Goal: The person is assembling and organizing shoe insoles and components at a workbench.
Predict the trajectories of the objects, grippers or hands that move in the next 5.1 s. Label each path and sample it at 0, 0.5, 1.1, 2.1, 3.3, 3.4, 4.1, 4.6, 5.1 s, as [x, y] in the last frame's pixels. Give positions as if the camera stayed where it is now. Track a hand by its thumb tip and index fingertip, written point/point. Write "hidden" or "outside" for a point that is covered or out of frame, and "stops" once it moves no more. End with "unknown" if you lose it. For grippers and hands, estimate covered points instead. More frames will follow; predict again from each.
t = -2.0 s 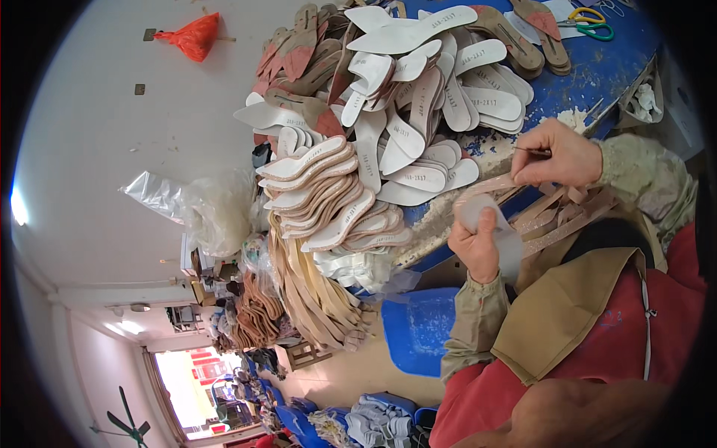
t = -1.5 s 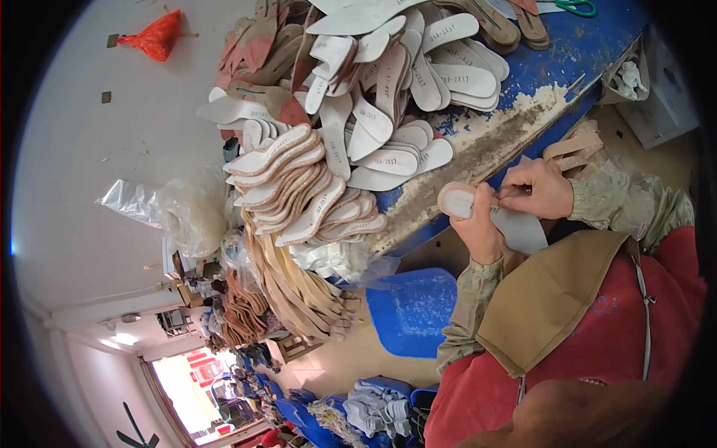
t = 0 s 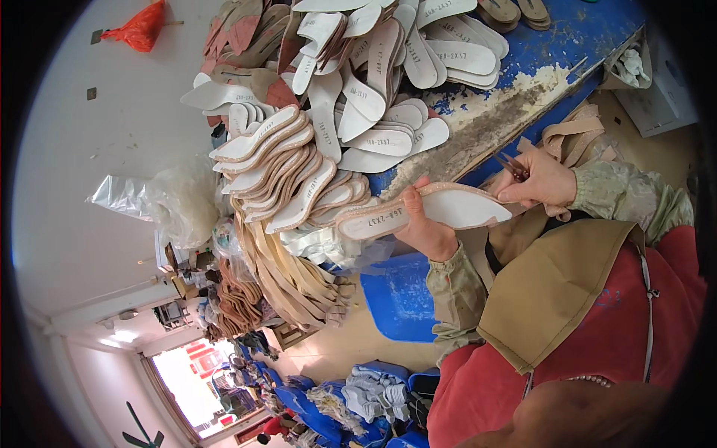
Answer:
white pointed insole: [428, 209] [431, 216] [444, 206] [441, 212] [475, 202] [474, 193] [467, 159] [462, 189] [485, 208]
glittery beige edging strip: [459, 187] [438, 192] [447, 189] [443, 192] [481, 186] [478, 178] [476, 146] [468, 174] [493, 195]
small dark thread snips: [513, 167] [519, 161] [522, 168] [514, 178] [506, 175] hidden hidden hidden [463, 156]
left hand: [404, 190]/[408, 181] [440, 201]/[456, 172] [436, 199]/[440, 183] [440, 204]/[443, 183] [459, 180]/[459, 173] [452, 182]/[457, 173] [475, 200]/[479, 189] [453, 201]/[449, 181] [434, 191]/[441, 162]
right hand: [504, 199]/[506, 200] [518, 193]/[517, 193] [511, 190]/[512, 199] [513, 182]/[513, 183] [500, 200]/[504, 198] [498, 189]/[501, 190] [491, 165]/[494, 166] [492, 187]/[496, 188] [460, 165]/[477, 165]

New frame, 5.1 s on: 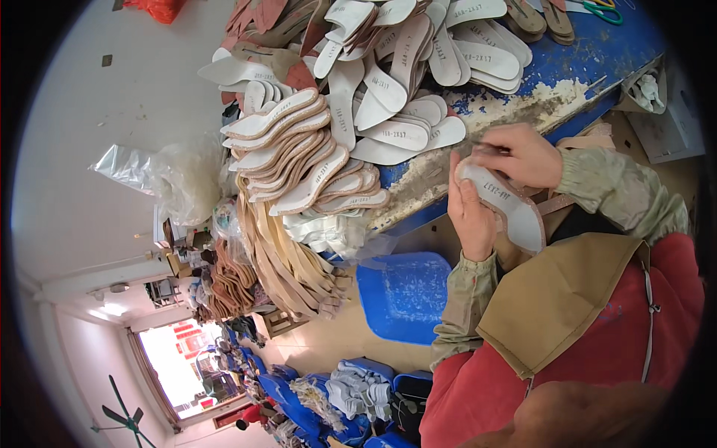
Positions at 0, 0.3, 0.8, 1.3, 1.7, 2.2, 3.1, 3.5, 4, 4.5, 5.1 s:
white pointed insole: [506, 204] [510, 207] [512, 206] [515, 199] [506, 204] [503, 217] [479, 228] [482, 230] [480, 229] [470, 213] [278, 92]
glittery beige edging strip: [515, 192] [519, 197] [525, 203] [520, 192] [506, 214] [512, 209] [486, 218] [489, 219] [487, 218] [477, 201] [296, 98]
small dark thread snips: [491, 150] [491, 158] [507, 173] [539, 193] [532, 186] [505, 172] [527, 217] [527, 215] [527, 212] [526, 208] [540, 160]
left hand: [459, 180]/[468, 154] [462, 181]/[469, 160] [458, 180]/[472, 163] [482, 177]/[494, 149] [497, 185]/[503, 169] [485, 201]/[498, 192] [404, 208]/[443, 183] [402, 212]/[444, 192] [408, 210]/[442, 183] [423, 197]/[442, 173] [282, 105]/[269, 84]
right hand: [487, 158]/[503, 161] [483, 170]/[499, 172] [493, 192]/[498, 190] [533, 207]/[538, 198] [531, 196]/[539, 198] [500, 189]/[487, 182] [522, 231]/[533, 229] [525, 231]/[534, 232] [526, 227]/[535, 228] [522, 219]/[531, 223] [530, 167]/[530, 176]

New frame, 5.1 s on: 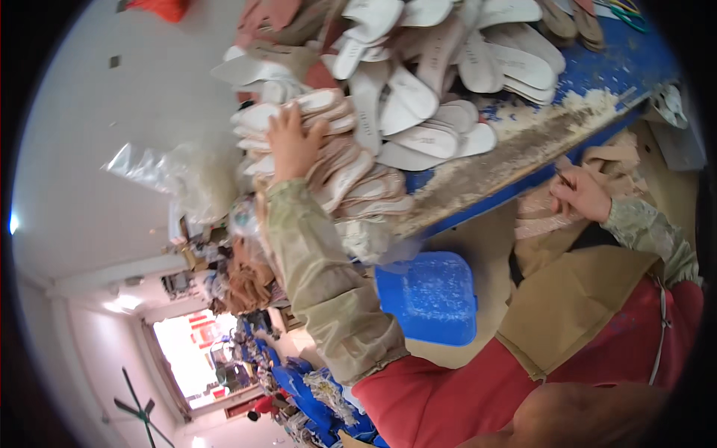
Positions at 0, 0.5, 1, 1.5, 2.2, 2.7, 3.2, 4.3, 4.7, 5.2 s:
glittery beige edging strip: [311, 114] [285, 123] stops
small dark thread snips: [563, 179] [589, 166] [623, 181] [620, 176] hidden hidden [487, 156] [454, 149] [478, 146] [506, 137]
white pointed insole: hidden outside outside outside outside outside [476, 159] [495, 149] [516, 149] [513, 149]
glittery beige edging strip: hidden [566, 176] [589, 187] [582, 176] hidden hidden [477, 185] [444, 177] [465, 176] [495, 151]
left hand: [296, 122]/[282, 100] [529, 207]/[529, 195] [587, 206]/[584, 195] [582, 198]/[579, 190] outside outside [451, 190]/[421, 176] [436, 189]/[434, 179] [458, 187]/[455, 177] [486, 165]/[485, 151]
right hand: [554, 187]/[554, 196] [580, 165]/[577, 163] [611, 187]/[605, 186] [608, 189]/[603, 186] unknown

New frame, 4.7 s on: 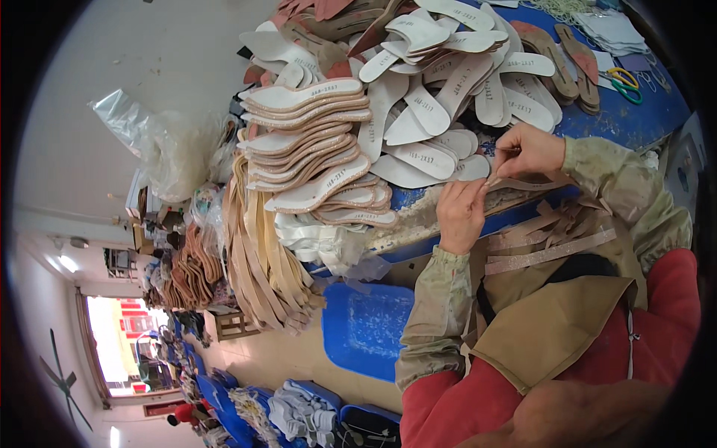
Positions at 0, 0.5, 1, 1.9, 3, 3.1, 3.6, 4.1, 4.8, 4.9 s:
small dark thread snips: [510, 153] [530, 155] [539, 151] [546, 143] [601, 160] [613, 147] [655, 154] [650, 161] [604, 201] [604, 203]
white pointed insole: [518, 181] [513, 182] [519, 184] [470, 172] [452, 177] [472, 164] [533, 182] [525, 230] [528, 245] [529, 247]
glittery beige edging strip: [492, 179] [519, 164] [530, 159] [516, 143] [530, 152] [550, 141] [622, 154] [607, 192] [582, 213] [581, 214]
left hand: [482, 189]/[482, 178] [510, 174]/[511, 162] [524, 169]/[521, 159] [527, 155]/[517, 136] [552, 168]/[559, 159] [584, 204]/[587, 188] [599, 228]/[598, 204] [587, 230]/[580, 220] [568, 204]/[564, 199] [568, 206]/[565, 203]
right hand: [504, 176]/[507, 174] [527, 172]/[532, 170] [538, 170]/[543, 167] [536, 157]/[539, 161] [585, 171]/[580, 172] [601, 151]/[596, 151] [636, 157]/[631, 153] [640, 193]/[637, 191] [592, 214]/[593, 217] [593, 217]/[595, 221]

